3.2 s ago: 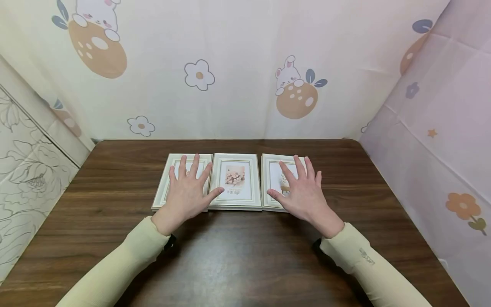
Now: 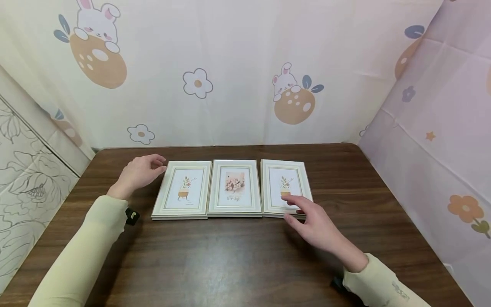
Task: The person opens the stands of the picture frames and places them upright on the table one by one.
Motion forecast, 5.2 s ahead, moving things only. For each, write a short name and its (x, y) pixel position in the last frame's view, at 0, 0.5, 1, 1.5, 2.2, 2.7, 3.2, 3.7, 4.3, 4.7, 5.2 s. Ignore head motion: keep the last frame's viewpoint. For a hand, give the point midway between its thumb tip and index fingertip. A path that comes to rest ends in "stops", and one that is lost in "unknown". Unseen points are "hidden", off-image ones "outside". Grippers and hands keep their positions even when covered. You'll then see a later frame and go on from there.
left hand: (171, 165) (174, 164) (175, 162) (176, 162) (173, 160) (174, 160) (174, 160) (174, 156) (174, 155) (173, 152) (170, 150)
right hand: (291, 208) (285, 216) (283, 217) (283, 215) (299, 197) (317, 186) (327, 180) (328, 181) (323, 183) (318, 186) (309, 193)

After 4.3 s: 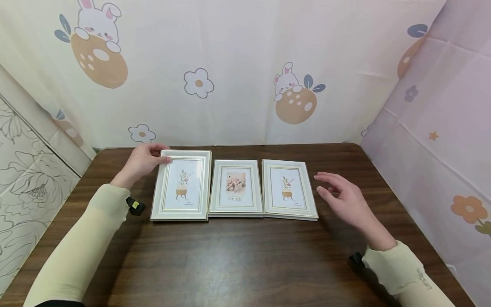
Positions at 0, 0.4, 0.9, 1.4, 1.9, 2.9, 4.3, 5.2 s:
left hand: (175, 155) (174, 152) (171, 150) (165, 148) (161, 148) (159, 144) (167, 133) (171, 134)
right hand: (325, 184) (320, 187) (311, 194) (303, 201) (293, 209) (269, 225) (223, 189) (208, 190)

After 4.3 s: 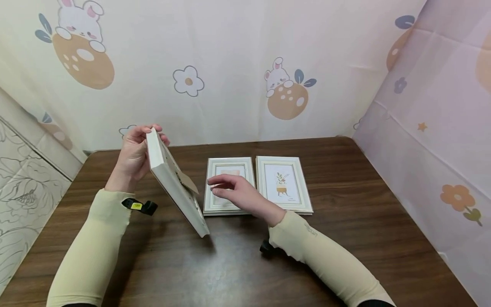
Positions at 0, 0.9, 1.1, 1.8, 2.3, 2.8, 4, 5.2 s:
white picture frame with potted plant print: (177, 183) (180, 185) (180, 185) (178, 189) (178, 191) (178, 193) (172, 192) (159, 167)
left hand: (157, 134) (161, 135) (161, 136) (161, 139) (163, 143) (162, 145) (151, 151) (130, 142)
right hand: (217, 188) (201, 189) (201, 189) (205, 190) (211, 187) (213, 188) (226, 188) (258, 187)

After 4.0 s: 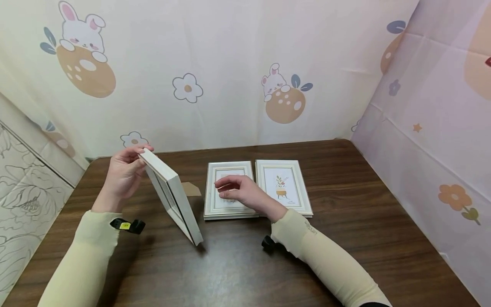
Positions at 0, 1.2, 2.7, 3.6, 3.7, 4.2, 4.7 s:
white picture frame with potted plant print: (172, 196) (160, 172) (156, 161) stops
left hand: (151, 156) (131, 148) (125, 134) (168, 154) (173, 157) (198, 163) (209, 163)
right hand: (225, 192) (257, 190) (279, 186) (298, 177) (300, 176) stops

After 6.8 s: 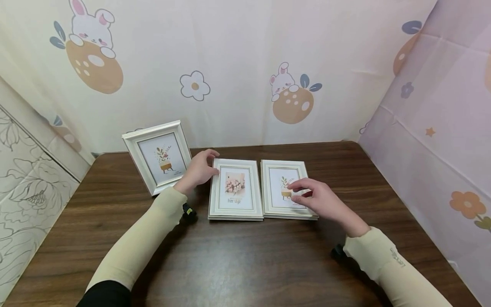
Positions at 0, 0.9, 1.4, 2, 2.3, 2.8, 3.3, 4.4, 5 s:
white picture frame with pink flower print: (236, 188) (235, 186) (234, 187) (233, 189) (230, 191) (229, 189) (230, 188) (228, 204) (225, 206)
left hand: (225, 163) (223, 156) (222, 157) (218, 156) (216, 156) (210, 156) (207, 156) (202, 163) (200, 164)
right hand: (298, 195) (307, 186) (315, 183) (315, 182) (315, 183) (309, 186) (297, 198) (269, 216) (260, 208)

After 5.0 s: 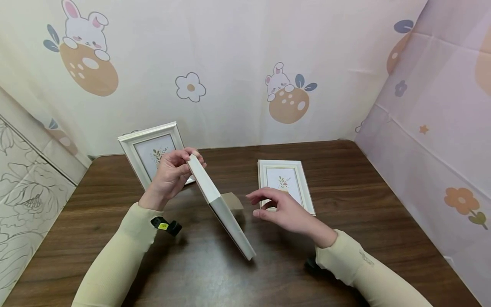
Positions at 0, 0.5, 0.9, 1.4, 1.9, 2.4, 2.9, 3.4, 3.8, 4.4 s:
white picture frame with pink flower print: (220, 206) (221, 209) (220, 210) (219, 213) (217, 214) (216, 215) (217, 214) (217, 214) (217, 212) (217, 198)
right hand: (257, 207) (246, 203) (243, 204) (249, 205) (254, 202) (259, 199) (257, 201) (255, 202) (257, 202) (265, 205)

